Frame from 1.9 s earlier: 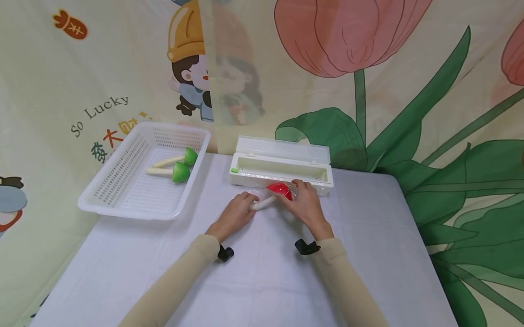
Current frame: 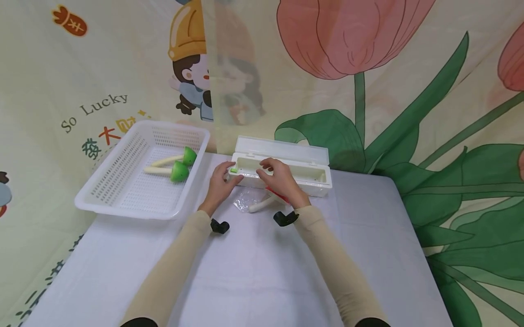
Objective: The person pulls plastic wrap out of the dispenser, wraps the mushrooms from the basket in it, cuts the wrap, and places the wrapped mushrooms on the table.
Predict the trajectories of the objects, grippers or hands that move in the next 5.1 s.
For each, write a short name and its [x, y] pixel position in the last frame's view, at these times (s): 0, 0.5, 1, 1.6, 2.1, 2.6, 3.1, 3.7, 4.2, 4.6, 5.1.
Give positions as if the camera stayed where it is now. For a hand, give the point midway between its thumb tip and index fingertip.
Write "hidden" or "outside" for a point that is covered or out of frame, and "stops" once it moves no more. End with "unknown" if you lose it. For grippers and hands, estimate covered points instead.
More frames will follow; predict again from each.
green slide cutter: [233, 170] [233, 170] [232, 171] [232, 169] [233, 170] [239, 170] [247, 172] [256, 173] [265, 174] [271, 174] [276, 175]
right hand: [257, 168] [242, 166] [232, 167] [231, 169] [232, 170] [237, 171] [246, 173] [254, 174] [263, 176] [270, 177] [275, 177]

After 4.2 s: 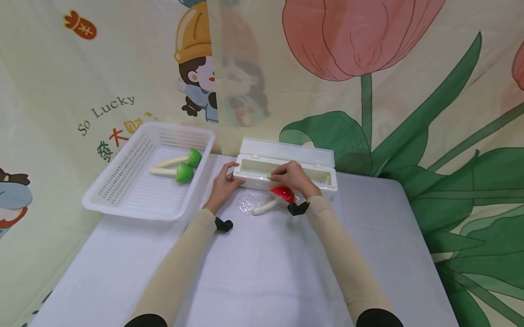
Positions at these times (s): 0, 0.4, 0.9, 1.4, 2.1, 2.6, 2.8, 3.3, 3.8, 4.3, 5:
green slide cutter: [269, 176] [275, 176] [280, 177] [290, 179] [303, 181] [310, 182] [312, 182] [321, 184] [332, 185] stops
clear plastic wrap sheet: [263, 200] [263, 200] [263, 200] [263, 200] [263, 200] [263, 200] [263, 200] [263, 200] [263, 200] [263, 200] [274, 194]
left hand: [239, 173] [239, 172] [239, 173] [240, 173] [240, 173] [240, 173] [240, 173] [240, 173] [240, 173] [235, 172] [253, 199]
right hand: [268, 178] [275, 179] [279, 179] [289, 181] [303, 183] [310, 184] [311, 184] [321, 185] [335, 187] [333, 184] [288, 198]

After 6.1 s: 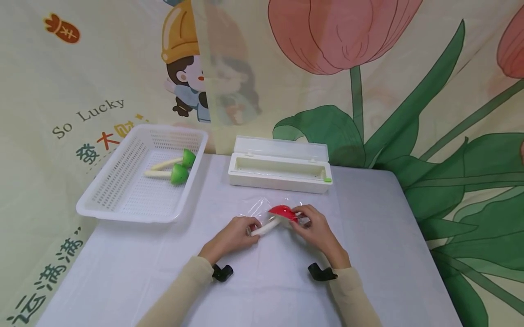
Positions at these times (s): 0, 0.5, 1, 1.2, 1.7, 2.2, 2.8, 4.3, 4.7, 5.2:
red-capped toy mushroom: [278, 217] [277, 223] [276, 221] [274, 215] [274, 214] [278, 215] [277, 214] [273, 214] [275, 215] [295, 212]
clear plastic wrap sheet: [270, 211] [269, 212] [266, 211] [267, 210] [267, 211] [271, 216] [271, 215] [266, 215] [268, 215] [288, 212]
left hand: [258, 235] [255, 231] [253, 228] [252, 228] [249, 226] [249, 224] [249, 222] [244, 218] [248, 217] [268, 215]
right hand: [289, 218] [288, 214] [289, 205] [291, 211] [288, 209] [291, 205] [290, 209] [288, 211] [292, 214] [313, 210]

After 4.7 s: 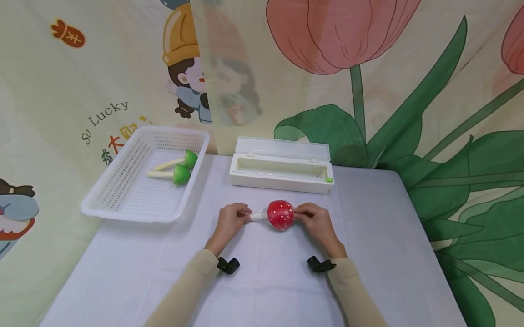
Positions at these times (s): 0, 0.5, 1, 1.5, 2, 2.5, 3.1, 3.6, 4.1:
red-capped toy mushroom: [276, 215] [296, 212] [311, 211] [326, 209] [338, 206] [345, 202] [361, 195] [370, 191] [371, 191]
clear plastic wrap sheet: [269, 215] [290, 212] [304, 212] [320, 211] [332, 208] [340, 205] [356, 198] [365, 195] [366, 194]
left hand: [249, 217] [269, 216] [285, 217] [302, 218] [314, 218] [324, 216] [337, 213] [349, 215] [353, 218]
right hand: [292, 214] [314, 210] [329, 208] [344, 204] [356, 200] [357, 197] [372, 194] [383, 190] [386, 188]

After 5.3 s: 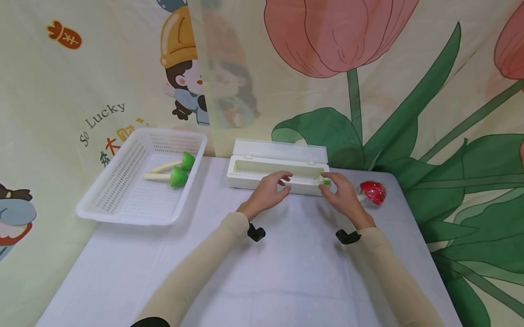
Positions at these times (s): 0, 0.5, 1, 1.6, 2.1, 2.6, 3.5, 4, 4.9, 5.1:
clear plastic wrap sheet: hidden hidden hidden [279, 174] [279, 172] [281, 171] [283, 166] [284, 161] stops
left hand: [290, 182] [254, 170] [243, 173] [244, 170] [243, 169] [243, 170] [241, 159] [241, 150] stops
right hand: [320, 181] [316, 181] [315, 181] [314, 179] [314, 178] [316, 177] [325, 164] [331, 159] stops

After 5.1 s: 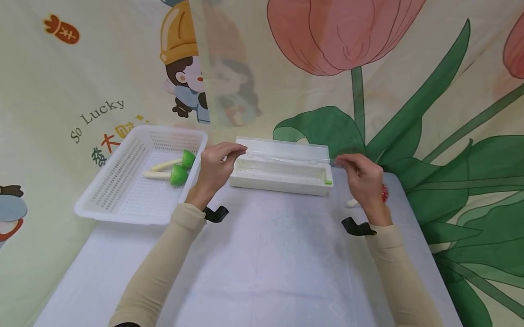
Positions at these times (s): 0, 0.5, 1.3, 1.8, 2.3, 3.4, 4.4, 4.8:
clear plastic wrap sheet: [288, 161] [288, 158] [288, 167] [283, 203] [279, 215] [276, 220] stops
left hand: [242, 149] [241, 145] [235, 159] [235, 219] [234, 248] [230, 257] [225, 241] [211, 214]
right hand: [338, 159] [341, 154] [345, 170] [327, 222] [319, 256] [315, 265] [309, 253] [310, 231]

